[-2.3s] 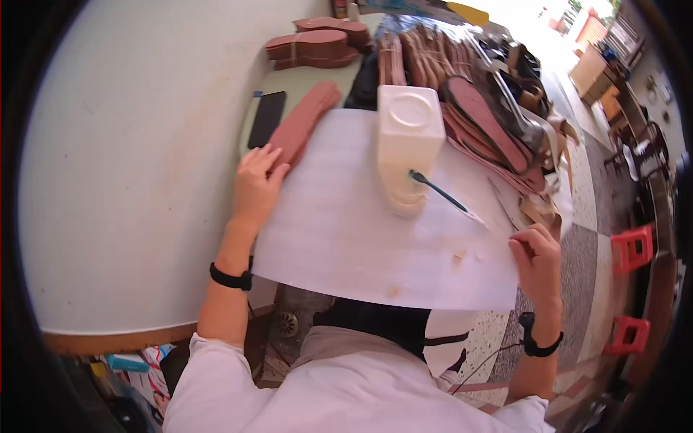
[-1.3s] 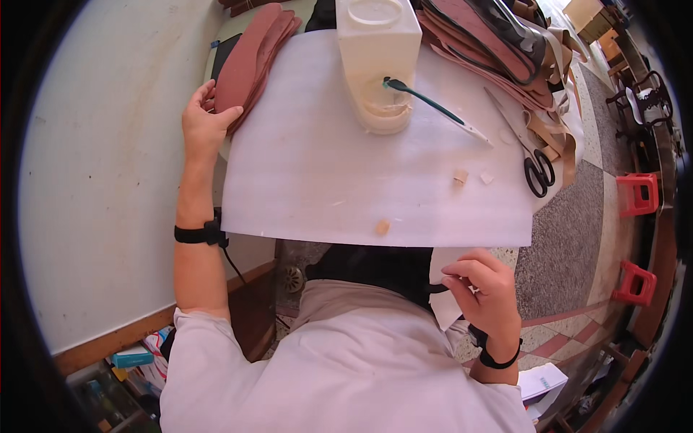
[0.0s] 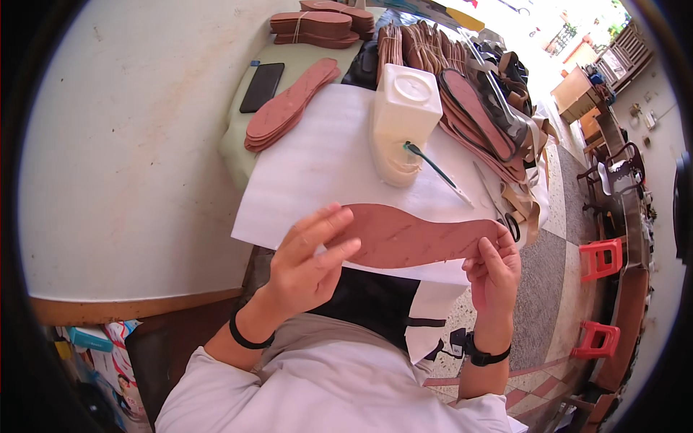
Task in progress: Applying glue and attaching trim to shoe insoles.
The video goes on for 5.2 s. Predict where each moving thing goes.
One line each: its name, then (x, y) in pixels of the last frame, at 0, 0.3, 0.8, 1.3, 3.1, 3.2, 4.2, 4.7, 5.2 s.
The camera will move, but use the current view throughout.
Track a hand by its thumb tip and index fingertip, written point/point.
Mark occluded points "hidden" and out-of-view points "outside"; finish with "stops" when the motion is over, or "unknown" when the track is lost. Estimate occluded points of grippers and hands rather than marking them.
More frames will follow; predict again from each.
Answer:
reddish-brown shoe insole: (417, 238) (409, 237) (400, 225) (394, 226) stops
teal and white toothbrush: (439, 172) (439, 172) (439, 172) (443, 165) (415, 229) (413, 230) (415, 228) (430, 232) (440, 235)
left hand: (337, 249)/(354, 233) (356, 224)/(362, 201) (354, 214)/(360, 206) (351, 216)/(357, 210) (355, 218)/(351, 207) (355, 218)/(351, 207) unknown
right hand: (485, 239)/(484, 225) (480, 238)/(481, 224) (472, 190)/(473, 185) (463, 189)/(467, 183) (444, 267)/(444, 249) (441, 268)/(441, 250) (439, 265)/(438, 248) (450, 265)/(451, 250) (460, 268)/(462, 254)

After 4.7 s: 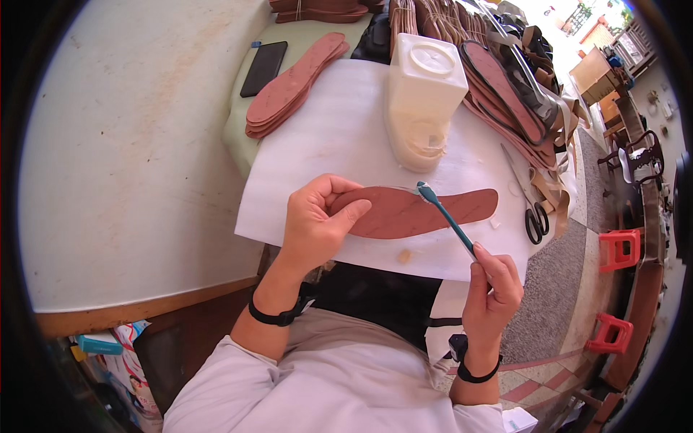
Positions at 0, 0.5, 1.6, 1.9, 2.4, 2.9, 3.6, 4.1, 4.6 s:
reddish-brown shoe insole: (412, 213) (411, 215) (407, 215) (407, 214) (408, 212) (407, 210) (406, 198) (406, 190) (408, 187)
teal and white toothbrush: (456, 227) (466, 230) (513, 229) (506, 227) (485, 230) (515, 226) (510, 236) (493, 243) (461, 244)
left hand: (363, 205)/(360, 191) (359, 201)/(358, 189) (350, 197)/(350, 184) unknown
right hand: (476, 262)/(478, 246) (487, 266)/(490, 250) (523, 265)/(529, 249) (516, 267)/(521, 251) (502, 270)/(507, 254) (522, 266)/(528, 252) (510, 275)/(514, 267) (493, 282)/(498, 274) (468, 286)/(471, 277)

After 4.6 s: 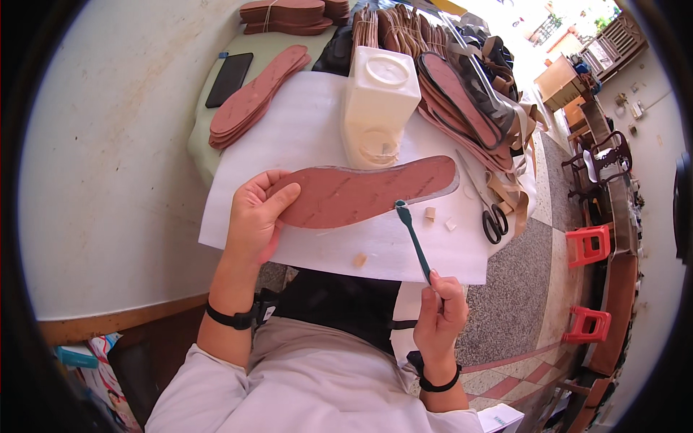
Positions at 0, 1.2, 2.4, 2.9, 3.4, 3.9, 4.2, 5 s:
reddish-brown shoe insole: (363, 194) (363, 195) (355, 204) (207, 201) (242, 151) (330, 200) (314, 244) (327, 248)
teal and white toothbrush: (418, 247) (450, 244) (420, 235) (466, 246) (464, 241) (478, 196) (433, 166) (435, 161)
left hand: (295, 185)/(296, 175) (298, 186)/(301, 175) (299, 192)/(297, 175) (179, 206)/(123, 169) (276, 177)/(230, 142) (308, 251)/(292, 195) (290, 284)/(288, 237) (306, 280)/(304, 233)
right hand: (428, 287)/(430, 277) (456, 281)/(458, 272) (435, 280)/(437, 269) (467, 291)/(471, 279) (467, 290)/(470, 276) (498, 243)/(498, 229) (464, 190)/(460, 176) (465, 190)/(462, 177)

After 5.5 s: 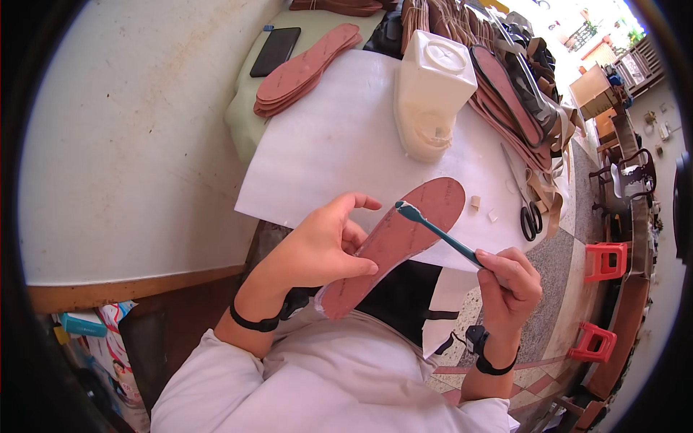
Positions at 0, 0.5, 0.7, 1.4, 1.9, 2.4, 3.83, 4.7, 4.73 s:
reddish-brown shoe insole: (390, 244) (390, 245) (392, 244) (397, 240) (400, 238) (399, 229) (369, 230) stops
teal and white toothbrush: (445, 237) (453, 226) (464, 219) (490, 215) (493, 224) (485, 243) (483, 156) (477, 155) (476, 155)
left hand: (374, 268)/(375, 209) (372, 271)/(373, 212) (369, 272)/(372, 212) (370, 274)/(375, 217) (377, 271)/(377, 213) (376, 266)/(378, 208) (350, 265)/(349, 210) (349, 261)/(347, 205) (350, 261)/(347, 205)
right hand: (480, 268)/(482, 251) (484, 256)/(485, 242) (494, 250)/(495, 237) (510, 253)/(515, 239) (508, 263)/(513, 252) (498, 275)/(503, 267) (511, 184)/(509, 173) (504, 183)/(502, 177) (505, 185)/(503, 178)

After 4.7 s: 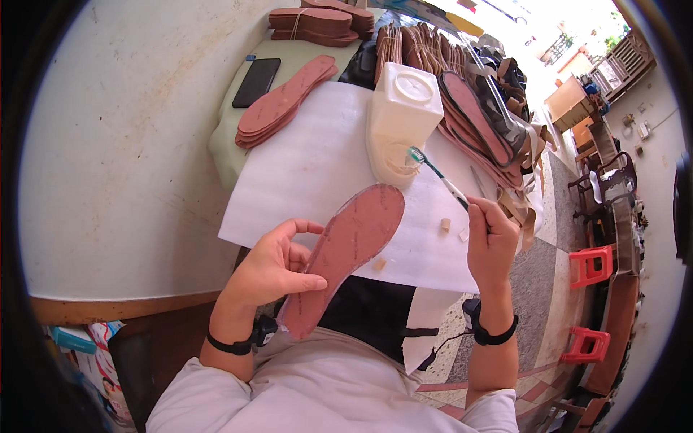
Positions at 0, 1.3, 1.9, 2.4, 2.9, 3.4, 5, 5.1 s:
reddish-brown shoe insole: (342, 251) (350, 246) (351, 260) (360, 261) (362, 260) (360, 261) (335, 232) (336, 233)
teal and white toothbrush: (444, 180) (442, 256) (458, 238) (459, 235) (442, 240) (409, 253) (403, 234) (402, 233)
left hand: (326, 284)/(323, 232) (332, 277)/(331, 224) (326, 296)/(337, 237) (336, 297)/(338, 238) (339, 295)/(338, 234) (339, 292)/(337, 232) (296, 249)/(293, 188) (297, 251)/(293, 189)
right hand: (472, 206)/(470, 200) (467, 286)/(471, 273) (480, 272)/(481, 263) (483, 268)/(484, 257) (462, 273)/(466, 257) (440, 286)/(441, 270) (421, 268)/(425, 254) (419, 269)/(423, 255)

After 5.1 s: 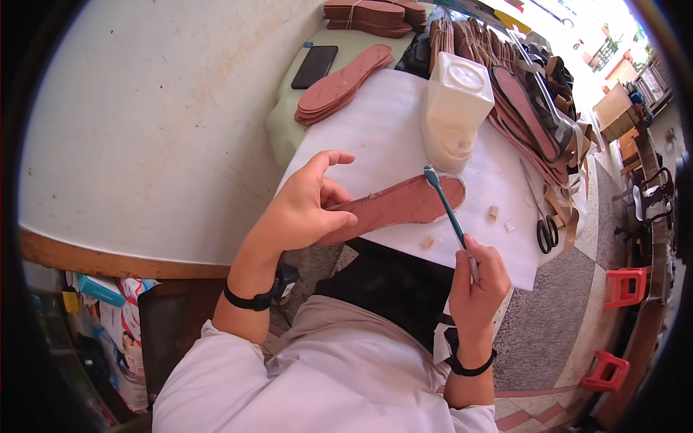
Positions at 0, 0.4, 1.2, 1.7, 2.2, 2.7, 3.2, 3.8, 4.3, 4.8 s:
reddish-brown shoe insole: (388, 208) (393, 214) (409, 212) (406, 219) (390, 193) (397, 190) (397, 194) (381, 185) (406, 188) (416, 187)
teal and white toothbrush: (450, 214) (422, 231) (413, 236) (467, 223) (468, 220) (430, 208) (382, 203) (502, 185) (482, 153) (488, 159)
left hand: (348, 222)/(349, 164) (355, 228)/(353, 171) (368, 227)/(363, 170) (365, 231)/(362, 172) (360, 184)/(317, 126) (364, 185)/(314, 129) (369, 190)/(321, 131) (336, 180)/(297, 132) (343, 174)/(320, 130) (365, 174)/(345, 135)
right hand: (464, 252)/(469, 237) (445, 269)/(446, 255) (445, 275)/(445, 260) (481, 264)/(485, 248) (481, 266)/(486, 251) (448, 258)/(454, 240) (412, 253)/(414, 234) (525, 235)/(528, 219) (495, 175)/(497, 166) (551, 202)/(555, 188)

